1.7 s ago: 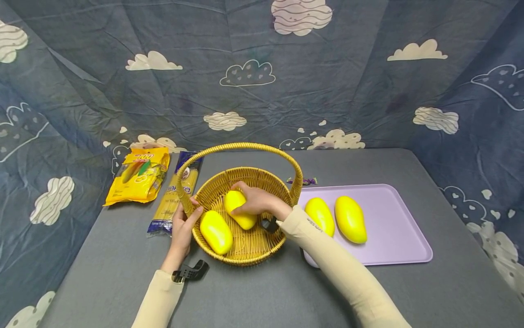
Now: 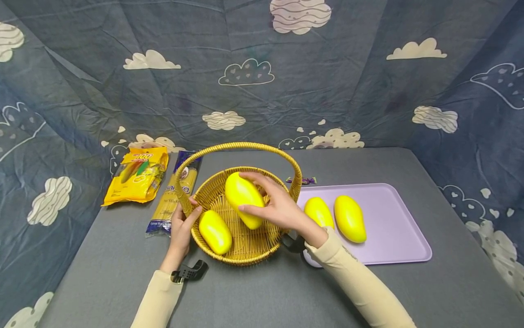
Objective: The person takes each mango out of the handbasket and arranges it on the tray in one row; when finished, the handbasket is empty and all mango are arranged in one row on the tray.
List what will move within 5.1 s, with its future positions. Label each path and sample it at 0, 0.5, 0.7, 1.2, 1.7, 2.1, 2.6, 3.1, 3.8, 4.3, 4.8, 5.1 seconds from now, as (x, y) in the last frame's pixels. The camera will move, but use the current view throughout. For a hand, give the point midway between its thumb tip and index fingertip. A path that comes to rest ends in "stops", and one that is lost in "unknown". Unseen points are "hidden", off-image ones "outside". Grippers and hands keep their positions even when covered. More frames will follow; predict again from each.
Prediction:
yellow mango: (245, 200) (260, 207) (266, 211) (290, 216) (324, 207) (346, 199) (364, 195) (377, 198) (379, 210) (377, 212) stops
right hand: (249, 190) (265, 198) (272, 204) (300, 211) (336, 202) (358, 193) (374, 189) (386, 191) (384, 198) (382, 200) stops

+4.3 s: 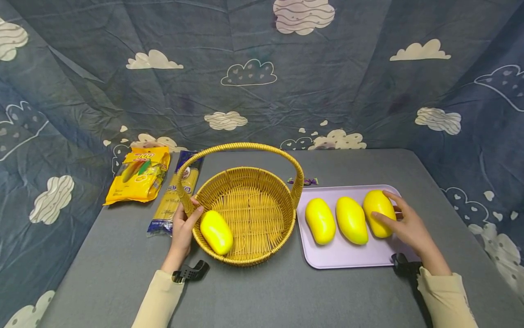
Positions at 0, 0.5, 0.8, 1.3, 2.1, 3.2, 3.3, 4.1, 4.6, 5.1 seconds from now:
right hand: (385, 202) (383, 202) (383, 203) (385, 203) (386, 200) (324, 212) (314, 214) (252, 213) (231, 210) (225, 214)

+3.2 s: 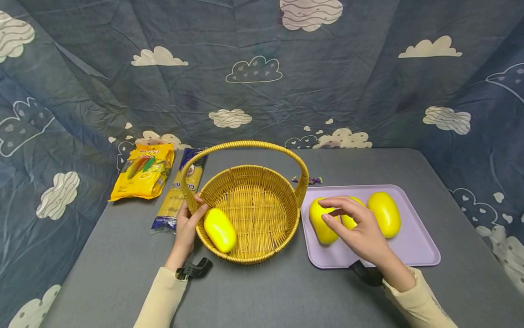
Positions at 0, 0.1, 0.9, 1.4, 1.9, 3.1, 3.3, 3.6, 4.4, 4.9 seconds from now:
yellow mango: (220, 230) (220, 230) (220, 230) (220, 230) (220, 230) (221, 229) (221, 230) (224, 231) (233, 230) (235, 226)
right hand: (329, 212) (319, 214) (256, 212) (235, 209) (229, 213) (223, 219) (224, 220) (225, 222) (232, 222) (235, 219)

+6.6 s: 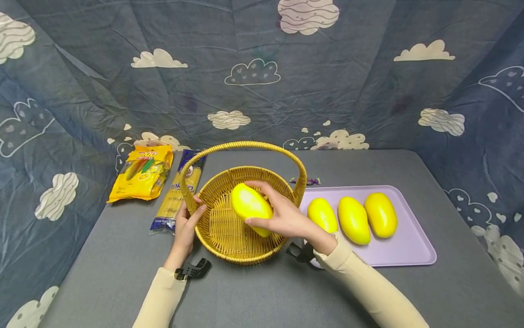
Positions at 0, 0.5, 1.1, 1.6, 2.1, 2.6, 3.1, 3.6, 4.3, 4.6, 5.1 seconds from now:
yellow mango: (252, 210) (263, 211) (294, 210) (350, 194) (395, 187) (423, 189) (417, 202) (409, 210) (406, 212) stops
right hand: (254, 202) (267, 207) (306, 211) (360, 194) (404, 185) (433, 186) (427, 196) (422, 203) (417, 204) stops

